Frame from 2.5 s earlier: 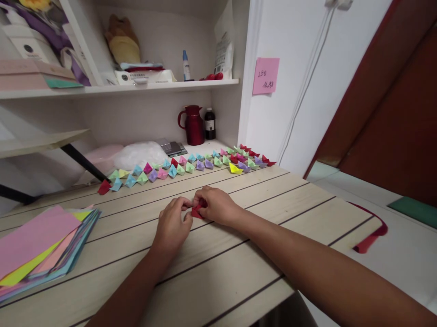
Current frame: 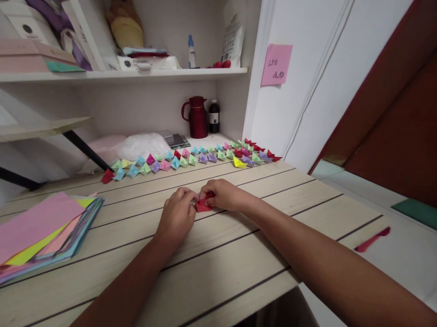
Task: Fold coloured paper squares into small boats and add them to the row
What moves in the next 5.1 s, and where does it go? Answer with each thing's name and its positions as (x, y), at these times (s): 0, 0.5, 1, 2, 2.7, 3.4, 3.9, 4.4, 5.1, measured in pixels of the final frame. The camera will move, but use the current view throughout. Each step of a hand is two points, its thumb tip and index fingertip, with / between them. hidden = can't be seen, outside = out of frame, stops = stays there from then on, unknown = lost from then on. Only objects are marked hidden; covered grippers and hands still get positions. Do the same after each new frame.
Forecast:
left hand: (190, 206)/(200, 202) (196, 213)/(203, 200) (196, 209)/(199, 205) (199, 208)/(206, 207) (198, 211)/(204, 206) (195, 215)/(194, 195) (200, 215)/(201, 199) (199, 215)/(202, 207) (200, 207)/(198, 207)
right hand: (209, 204)/(203, 203) (208, 198)/(204, 197) (205, 204)/(206, 201) (210, 205)/(208, 204) (217, 185)/(213, 181) (219, 206)/(210, 192) (210, 205)/(204, 197) (208, 209)/(203, 207) (204, 201)/(204, 202)

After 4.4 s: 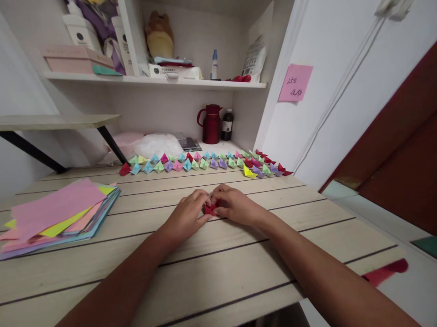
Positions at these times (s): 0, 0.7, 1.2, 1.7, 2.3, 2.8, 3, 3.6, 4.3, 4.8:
red paper boat: (211, 209) (210, 205) (210, 198) (207, 198) (209, 193) (205, 195) (205, 194) (205, 195) (204, 190) (201, 187)
left hand: (208, 217)/(212, 209) (209, 209)/(208, 209) (210, 199)/(205, 202) (205, 193)/(198, 197) (207, 194)/(196, 182) (208, 199)/(207, 198) (209, 199)/(205, 199) (212, 200)/(207, 201) (206, 192)/(205, 195) (198, 186)/(199, 189)
right hand: (218, 212)/(212, 209) (214, 204)/(213, 204) (213, 195)/(217, 201) (210, 200)/(217, 198) (215, 197)/(215, 175) (217, 197)/(209, 175) (214, 196)/(211, 173) (207, 194)/(207, 198) (210, 183)/(208, 195) (225, 171)/(220, 180)

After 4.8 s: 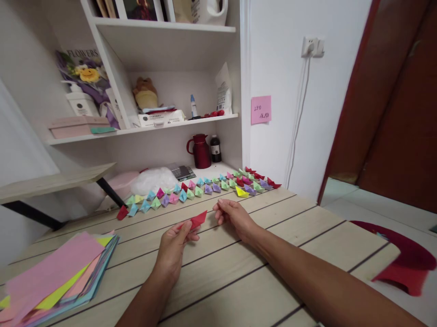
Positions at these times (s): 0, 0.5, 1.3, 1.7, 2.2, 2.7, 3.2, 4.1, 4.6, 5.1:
red paper boat: (197, 221) (206, 233) (201, 231) (197, 229) (207, 226) (202, 231) (203, 242) (209, 234) (213, 236) (212, 233)
left hand: (193, 221)/(195, 223) (203, 227)/(206, 232) (197, 223)/(201, 237) (186, 220)/(200, 234) (200, 233)/(201, 224) (202, 239)/(204, 227) (199, 233)/(198, 227) (203, 247)/(205, 242) (211, 248)/(213, 250) (214, 247)/(210, 249)
right hand: (216, 201)/(214, 210) (204, 227)/(208, 229) (204, 232)/(209, 233) (208, 228)/(207, 230) (215, 226)/(209, 224) (213, 223)/(207, 216) (208, 234)/(202, 220) (218, 223)/(214, 226) (214, 223)/(211, 228) (214, 221)/(208, 222)

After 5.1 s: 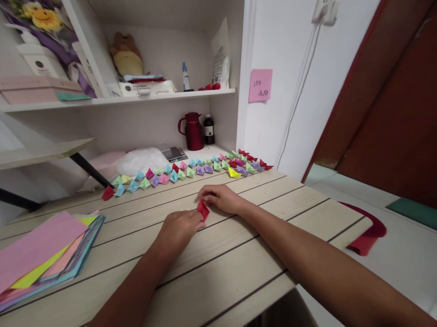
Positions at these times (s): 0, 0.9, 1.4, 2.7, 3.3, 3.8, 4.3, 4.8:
red paper boat: (203, 211) (205, 215) (204, 215) (209, 219) (199, 213) stops
left hand: (204, 224)/(200, 226) (196, 227)/(204, 212) (200, 227)/(205, 220) (202, 223)/(208, 220) (182, 206)/(187, 201) (186, 217)/(192, 199) stops
right hand: (204, 199)/(199, 201) (207, 205)/(204, 197) (204, 207)/(206, 207) (204, 212)/(207, 212) (206, 194)/(205, 195) (213, 217)/(205, 203) (213, 220)/(207, 208) (209, 204)/(209, 200)

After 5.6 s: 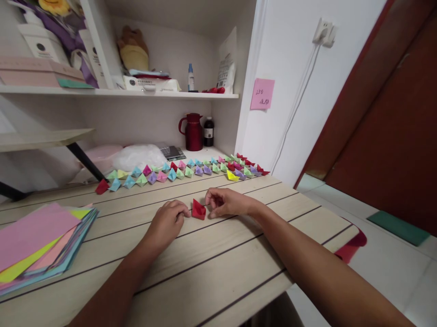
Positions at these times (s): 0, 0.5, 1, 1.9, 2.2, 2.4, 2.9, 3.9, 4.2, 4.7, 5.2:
red paper boat: (198, 211) (199, 208) (202, 209) (205, 199) (215, 178) (221, 179) stops
left hand: (179, 216)/(190, 219) (185, 217)/(199, 217) (187, 217)/(198, 219) (181, 209)/(189, 211) (182, 208)/(189, 210) (183, 209)/(189, 210) stops
right hand: (212, 222)/(209, 208) (209, 222)/(208, 210) (202, 226)/(205, 213) (205, 196)/(205, 197) (216, 175)/(216, 176) (223, 178)/(223, 179) (229, 179)/(227, 181) (225, 180)/(227, 176) stops

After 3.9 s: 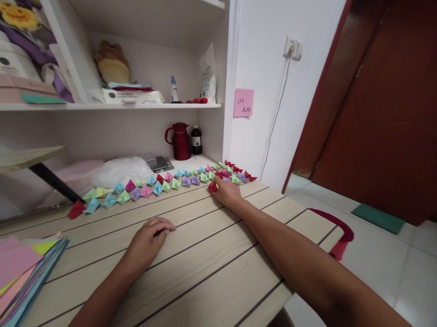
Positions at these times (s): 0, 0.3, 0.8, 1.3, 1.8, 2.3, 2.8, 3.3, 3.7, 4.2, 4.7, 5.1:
left hand: (168, 230)/(176, 232) (169, 230)/(176, 232) (168, 230)/(176, 232) (169, 231)/(176, 232) (168, 231)/(176, 232) (167, 230)/(175, 232) (169, 229)/(174, 229) (168, 226)/(173, 227) stops
right hand: (212, 191)/(214, 186) (215, 191)/(215, 186) (212, 193)/(214, 188) (211, 192)/(213, 188) (211, 191)/(211, 190) (196, 204)/(195, 199) (190, 221)/(187, 215) (204, 215)/(204, 215) (243, 189)/(239, 188) (242, 190)/(236, 188) (243, 192)/(236, 193) (242, 192)/(235, 192)

